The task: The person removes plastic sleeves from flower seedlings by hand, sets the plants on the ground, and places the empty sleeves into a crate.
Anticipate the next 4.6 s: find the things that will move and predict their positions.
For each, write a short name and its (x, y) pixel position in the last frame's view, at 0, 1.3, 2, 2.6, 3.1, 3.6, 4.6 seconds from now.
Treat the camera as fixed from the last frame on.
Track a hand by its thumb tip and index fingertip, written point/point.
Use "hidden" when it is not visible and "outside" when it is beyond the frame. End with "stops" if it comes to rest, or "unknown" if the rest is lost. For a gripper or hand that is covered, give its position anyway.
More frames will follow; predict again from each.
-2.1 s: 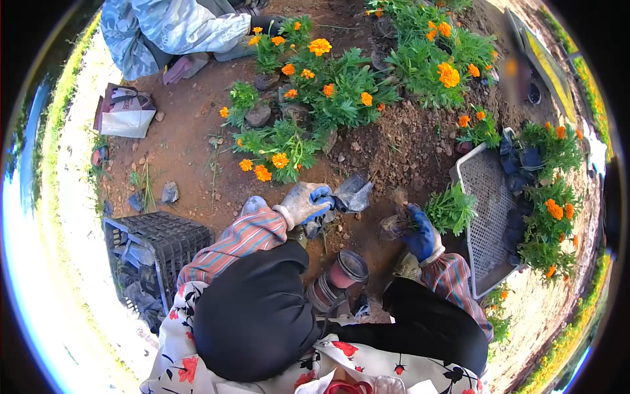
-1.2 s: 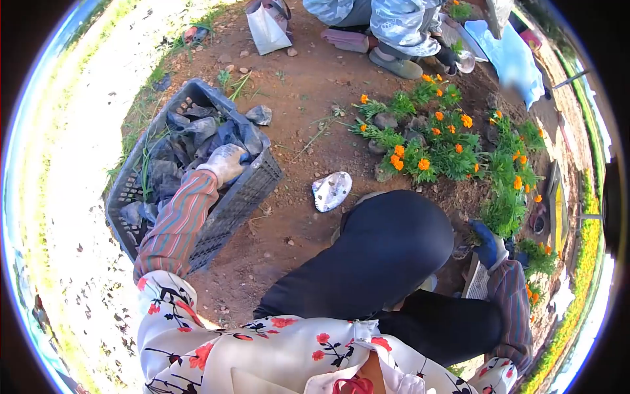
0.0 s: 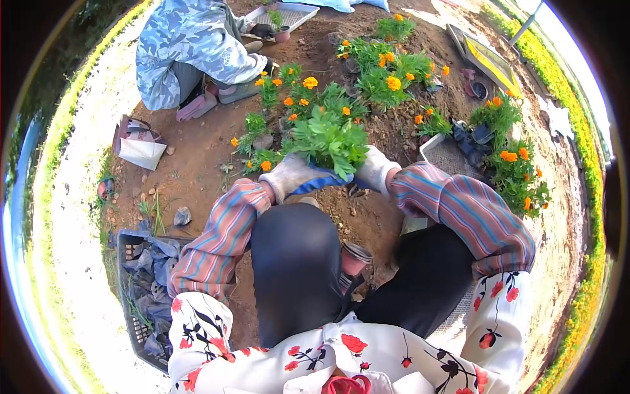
small marigold seedling: (433, 123) (433, 123) (479, 120) (437, 135) (423, 148) (415, 146) (297, 171)
black plastic sleeve: hidden (461, 125) (444, 126) (400, 142) (387, 163) (351, 183) (317, 205)
left hand: (342, 183)/(340, 151) (356, 64)/(356, 55) (403, 139)/(398, 128) (397, 129)/(402, 145) (375, 161)/(376, 165) (337, 180)/(337, 182) (316, 198)/(319, 188)
right hand: (341, 173)/(339, 163) (456, 146)/(461, 135) (464, 125)/(457, 120) (420, 139)/(411, 135) (404, 158)/(395, 157) (395, 156)/(389, 152) (349, 181)/(346, 179)

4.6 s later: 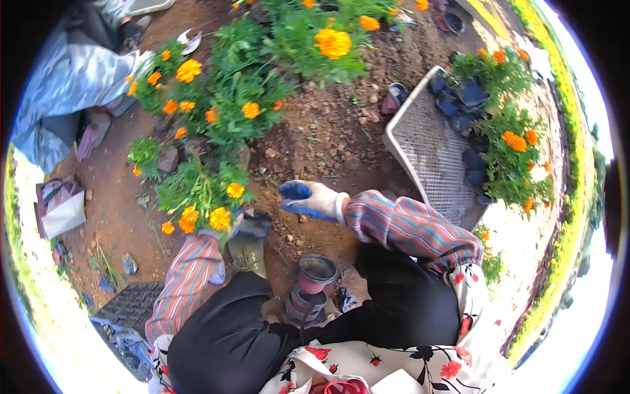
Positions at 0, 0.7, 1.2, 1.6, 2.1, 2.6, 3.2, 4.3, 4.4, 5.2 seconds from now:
black plastic sleeve: (255, 226) (317, 195) (320, 209) (339, 195) (321, 215) (299, 225) (309, 233) (285, 256) (280, 264) (162, 359)
tall marigold seedling: hidden (509, 87) (504, 85) (440, 95) (407, 125) (381, 129) (367, 125) (420, 163) (407, 166) (270, 167)
black plastic sleeve: hidden (486, 100) (473, 95) (375, 156) (339, 174) (323, 183) (333, 190) (319, 209) (317, 224) (132, 350)
left hand: (250, 219)/(252, 202) (319, 178)/(324, 170) (327, 182)/(328, 183) (345, 154)/(357, 151) (330, 168)/(332, 156) (308, 184)/(315, 169) (317, 179)/(330, 177) (304, 226)/(303, 225) (300, 238)/(299, 230) (140, 344)/(142, 343)
right hand: (283, 205)/(282, 193) (445, 105)/(452, 98) (469, 102)/(471, 99) (378, 177)/(372, 164) (351, 162)/(351, 149) (354, 179)/(348, 182) (359, 180)/(345, 163) (382, 163)/(367, 156) (373, 169)/(359, 162) (328, 220)/(291, 185)

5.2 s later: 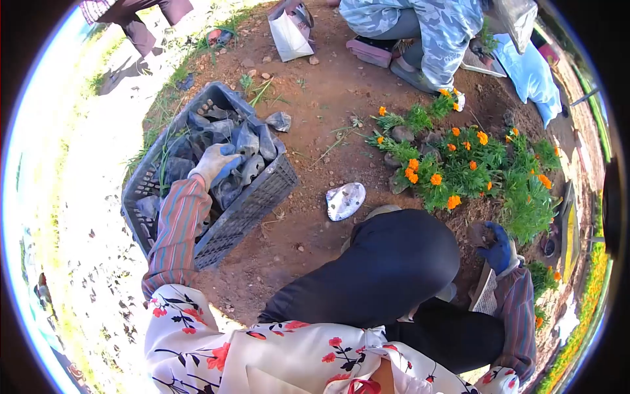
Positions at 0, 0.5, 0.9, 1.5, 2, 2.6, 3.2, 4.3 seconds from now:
tall marigold seedling: (520, 212) (523, 219) (517, 218) (525, 229) (534, 224) (513, 215) (466, 203) (465, 115)
left hand: (239, 155)/(237, 157) (247, 171)/(250, 172) (208, 170)/(193, 143) (251, 176)/(254, 156) (277, 168)/(282, 158) (266, 143)/(264, 113) (513, 219)/(510, 203) (478, 101)/(474, 96)
right hand: (479, 252)/(487, 224) (500, 235)/(496, 230) (498, 236)/(494, 233) (494, 256)/(493, 243) (496, 249)/(502, 233) (492, 237)/(489, 232) (458, 231)/(459, 222) (488, 330)/(485, 327)

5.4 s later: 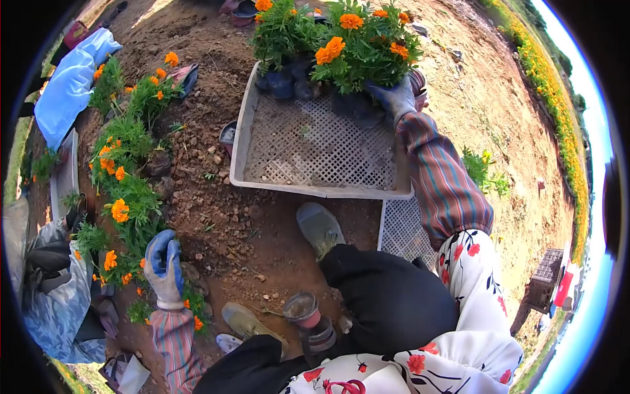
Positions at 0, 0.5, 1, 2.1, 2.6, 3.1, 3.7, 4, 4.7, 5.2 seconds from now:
bunch of marigold seedlings: (386, 61) (436, 84) hidden hidden hidden hidden outside outside hidden hidden
black plastic sleeve: hidden hidden (196, 326) (193, 384) (189, 376) outside (199, 333) (240, 339) (221, 342) (227, 391)
left hand: (171, 246)/(167, 234) (158, 270)/(153, 257) (126, 372)/(133, 310) outside/(204, 380) (195, 377)/(198, 367) outside/(180, 383) (189, 350)/(187, 338) (233, 348)/(226, 325) (197, 339)/(201, 327) (194, 387)/(220, 382)
right hand: (368, 83)/(389, 68) (405, 101)/(408, 94) (305, 310)/(252, 315) (231, 388)/(173, 368) (196, 384)/(153, 358) (218, 391)/(171, 380) (186, 273)/(136, 251) (189, 339)/(145, 291) (171, 350)/(112, 311) (183, 386)/(101, 300)

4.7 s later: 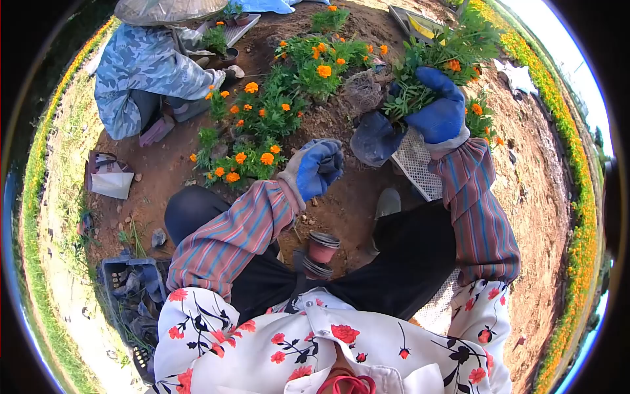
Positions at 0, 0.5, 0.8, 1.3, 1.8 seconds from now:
bunch of marigold seedlings: (418, 84) (416, 86) (426, 92) (424, 93) (441, 94)
black plastic sleeve: (330, 158) (341, 155) (346, 152) (355, 140) (357, 140)
left hand: (324, 140)/(334, 138) (341, 127)/(370, 133) (336, 127)/(358, 132) (346, 134)/(365, 129) (338, 144)/(345, 144)
right hand: (414, 90)/(413, 69) (424, 91)/(411, 66) (449, 83)/(407, 56) (445, 76)/(429, 65) (464, 80)/(444, 63)

